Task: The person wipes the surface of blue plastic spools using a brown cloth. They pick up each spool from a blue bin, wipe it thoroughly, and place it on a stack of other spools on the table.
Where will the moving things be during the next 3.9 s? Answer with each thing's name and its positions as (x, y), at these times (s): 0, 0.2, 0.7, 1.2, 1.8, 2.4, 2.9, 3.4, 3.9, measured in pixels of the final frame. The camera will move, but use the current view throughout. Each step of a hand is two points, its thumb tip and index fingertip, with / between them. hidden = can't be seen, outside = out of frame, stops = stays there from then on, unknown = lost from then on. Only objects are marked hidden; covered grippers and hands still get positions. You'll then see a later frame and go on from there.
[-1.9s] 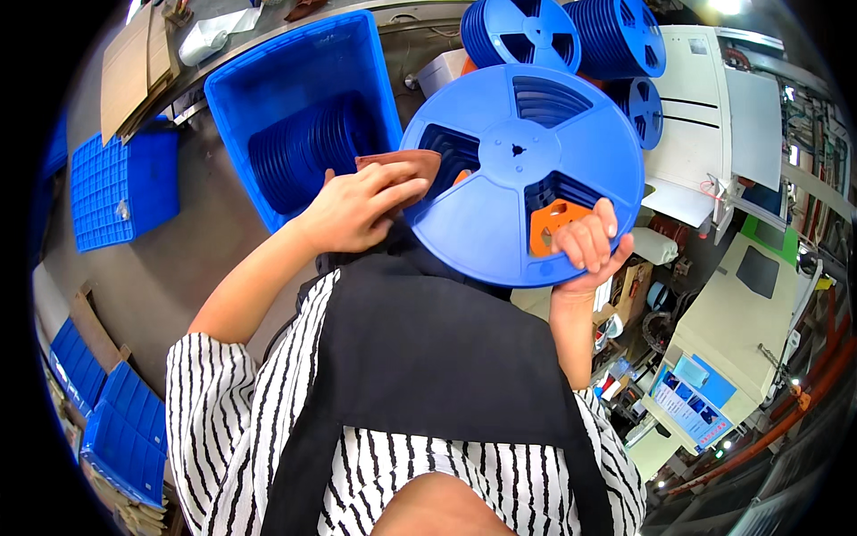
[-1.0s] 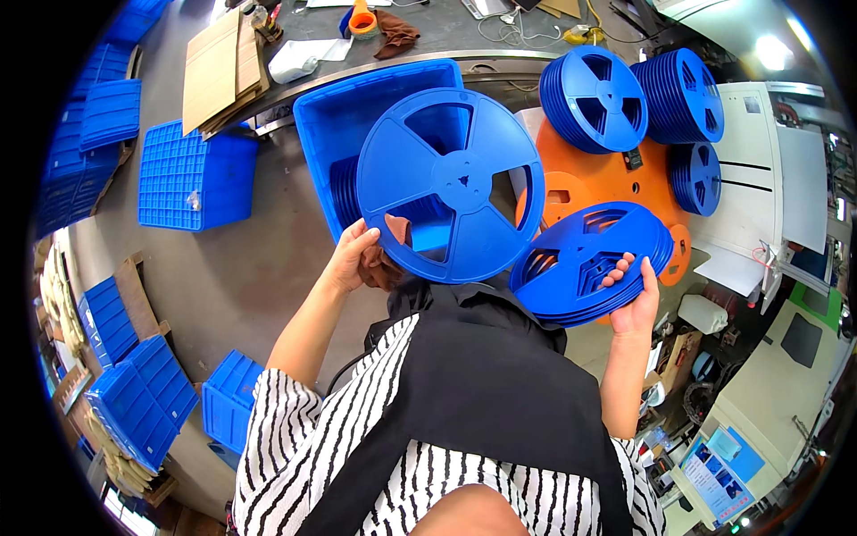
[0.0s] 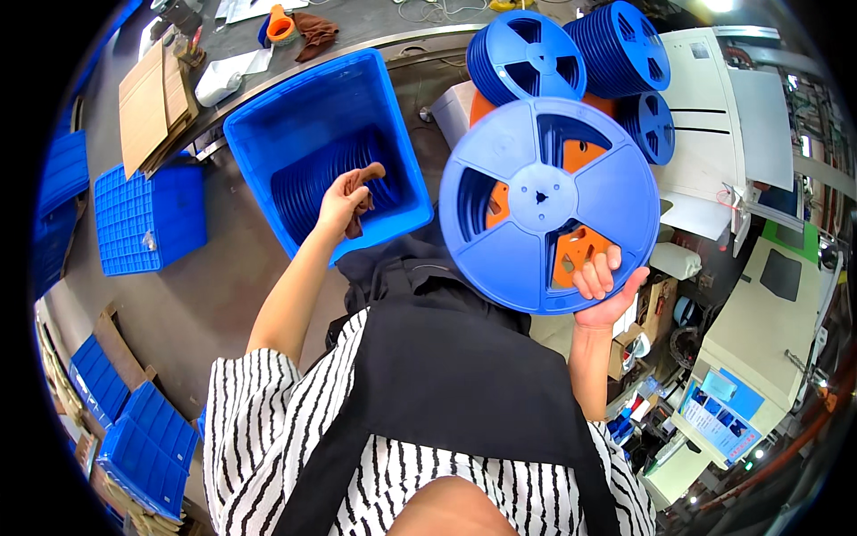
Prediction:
brown wiping cloth: (362, 194) (350, 178) (337, 199) (371, 266) (334, 279) (351, 226) (356, 222) (429, 154) (352, 188)
small stack of blue spools: (546, 204) (530, 194) (514, 191) (556, 201) (535, 230) (532, 228) (547, 191) (455, 182) (492, 175)
blue plastic spool: (542, 198) (532, 192) (513, 188) (438, 147) (380, 163) (352, 170) hidden hidden hidden
blue plastic spool: hidden hidden hidden hidden hidden hidden (547, 188) (455, 182) (488, 169)
left hand: (366, 190)/(366, 173) (352, 179)/(347, 156) (377, 232)/(412, 214) (364, 238)/(378, 228) (320, 246)/(334, 231) (344, 202)/(346, 201) (370, 206)/(365, 194) (456, 204)/(470, 167) (379, 219)/(399, 190)
right hand: (648, 267)/(614, 267) (651, 264)/(620, 269) (649, 249)/(618, 256) (637, 209)/(588, 199) (582, 222)/(557, 230) (572, 235)/(549, 240) (615, 218)/(584, 210) (570, 202)/(534, 213) (608, 212)/(574, 216)

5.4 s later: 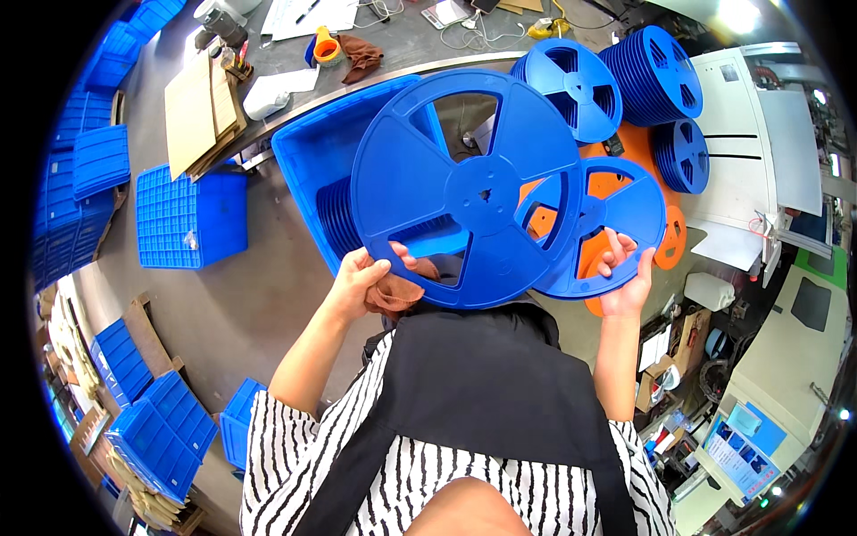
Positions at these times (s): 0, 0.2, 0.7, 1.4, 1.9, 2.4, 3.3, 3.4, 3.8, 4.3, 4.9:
brown wiping cloth: (396, 292) (390, 292) (374, 255) (401, 227) (384, 188) (427, 219) (406, 283) (407, 280) (420, 256) (368, 256) (354, 260)
small stack of blue spools: (593, 225) (590, 227) (572, 242) (581, 209) (539, 200) (538, 207) (482, 176) (483, 176) (439, 183) (391, 188) (396, 185)
blue plastic spool: (475, 192) (465, 192) (382, 191) hidden hidden hidden hidden hidden hidden hidden hidden
left hand: (389, 261)/(400, 250) (381, 260)/(393, 248) (370, 227)/(373, 219) (397, 213)/(394, 199) (375, 192)/(372, 166) (442, 266)/(464, 236) (391, 245)/(408, 235) (391, 245)/(408, 235) (404, 216)/(420, 214) (349, 241)/(354, 240) (348, 244)/(333, 243)
right hand: (653, 248)/(622, 235) (652, 250)/(620, 238) (638, 259)/(609, 249) (668, 278)/(637, 271) (654, 257)/(619, 259) (663, 222)/(620, 208) (636, 219)/(622, 203) (636, 222)/(622, 204) (451, 287)/(453, 238) (488, 175)/(455, 187) (478, 163)/(450, 175)

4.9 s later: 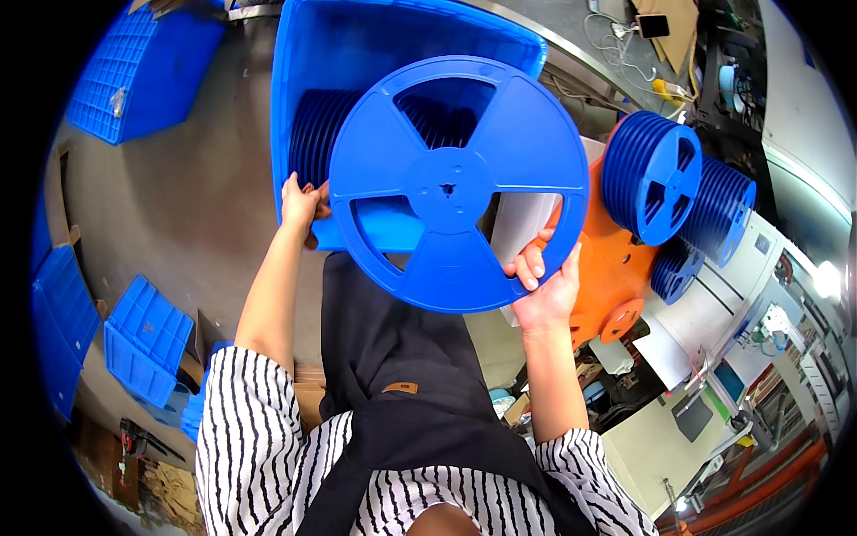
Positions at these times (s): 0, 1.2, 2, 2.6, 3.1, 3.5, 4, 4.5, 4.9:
brown wiping cloth: (317, 214) (398, 189) (380, 285) (433, 236) (617, 259) (598, 311) (404, 373) (375, 399) (358, 414)
small stack of blue spools: (455, 185) (319, 143) hidden hidden hidden hidden hidden hidden hidden
tall stack of blue spools: (652, 177) (652, 177) (649, 180) (665, 247) (594, 346) (581, 345) (595, 338) (589, 365) (595, 356)
blue plastic spool: hidden hidden (661, 188) (656, 245) (593, 375) (590, 358) (614, 353) (598, 396) (467, 275)
left hand: (319, 191)/(297, 176) (376, 195)/(364, 175) (390, 305)/(380, 287) (427, 253)/(437, 223) (559, 331)/(646, 307) (536, 377)/(605, 366) (403, 363)/(481, 349) (411, 400)/(460, 393) (322, 381)/(337, 349)
right hand: (582, 243)/(544, 235) (346, 183)/(350, 173) (591, 176)/(603, 170) (671, 290)/(666, 280) (649, 444)/(641, 437) (639, 453)/(626, 434) (662, 446)/(647, 432) (691, 419)/(675, 402) (653, 398)/(637, 393)

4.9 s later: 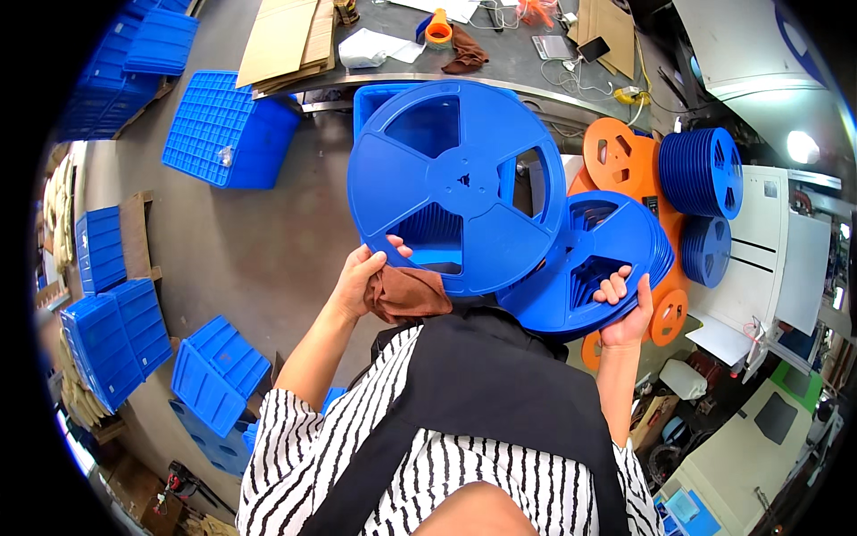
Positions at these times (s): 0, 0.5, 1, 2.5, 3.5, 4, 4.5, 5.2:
brown wiping cloth: (407, 293) (396, 293) (391, 295) (409, 209) (425, 294) (402, 294) (380, 268) (405, 227)
tall stack of blue spools: (589, 261) (579, 257) (580, 252) (583, 265) (599, 266) (575, 266) (566, 266) (589, 248)
blue plastic spool: hidden hidden hidden (576, 262) (486, 191) (449, 184) (375, 196) hidden
blue plastic spool: hidden hidden hidden hidden hidden hidden (569, 259) (591, 246)
left hand: (386, 254)/(397, 241) (374, 253)/(385, 241) (369, 258)/(382, 245) (413, 217)/(412, 183) (419, 260)/(430, 250) (384, 257)/(394, 245) (374, 238)/(377, 233) (411, 232)/(402, 198)
right hand: (647, 274)/(627, 269) (640, 275)/(621, 270) (635, 271)/(616, 267) (668, 349)/(648, 345) (649, 280)/(629, 274) (634, 280)/(618, 275) (629, 283)/(613, 275) (673, 334)/(656, 332)

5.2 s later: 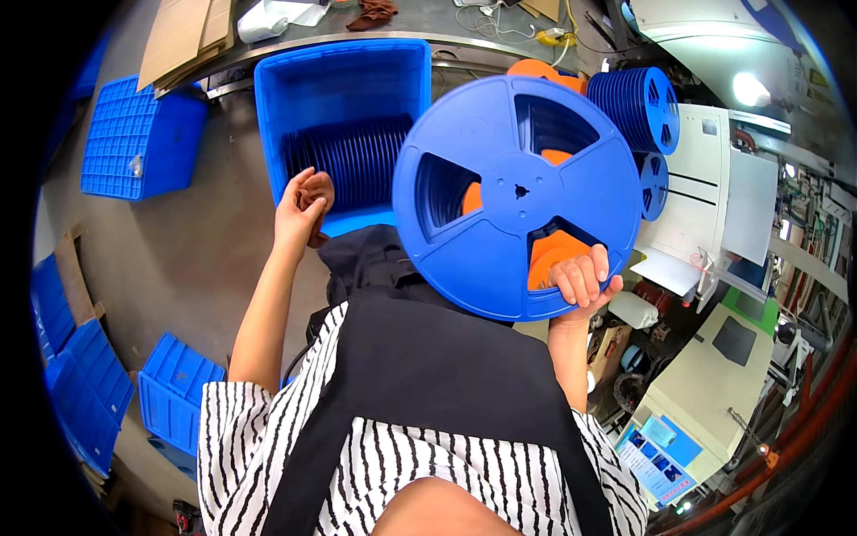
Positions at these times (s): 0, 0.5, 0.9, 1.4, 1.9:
brown wiping cloth: (316, 201) (328, 209) (363, 271) (335, 277) (327, 284)
tall stack of blue spools: (518, 196) (505, 195) (540, 215) (526, 216) (524, 204)
blue plastic spool: (520, 192) (503, 182) (428, 160) (380, 153) (405, 168)
left hand: (323, 205)/(309, 170) (383, 234)/(411, 213) (356, 240)/(365, 227) (311, 237)/(321, 223) (312, 245)/(326, 234)
right hand: (623, 276)/(603, 276) (632, 251)/(610, 253) (600, 202)/(566, 190) (578, 215)/(557, 212) (562, 202)/(526, 186)

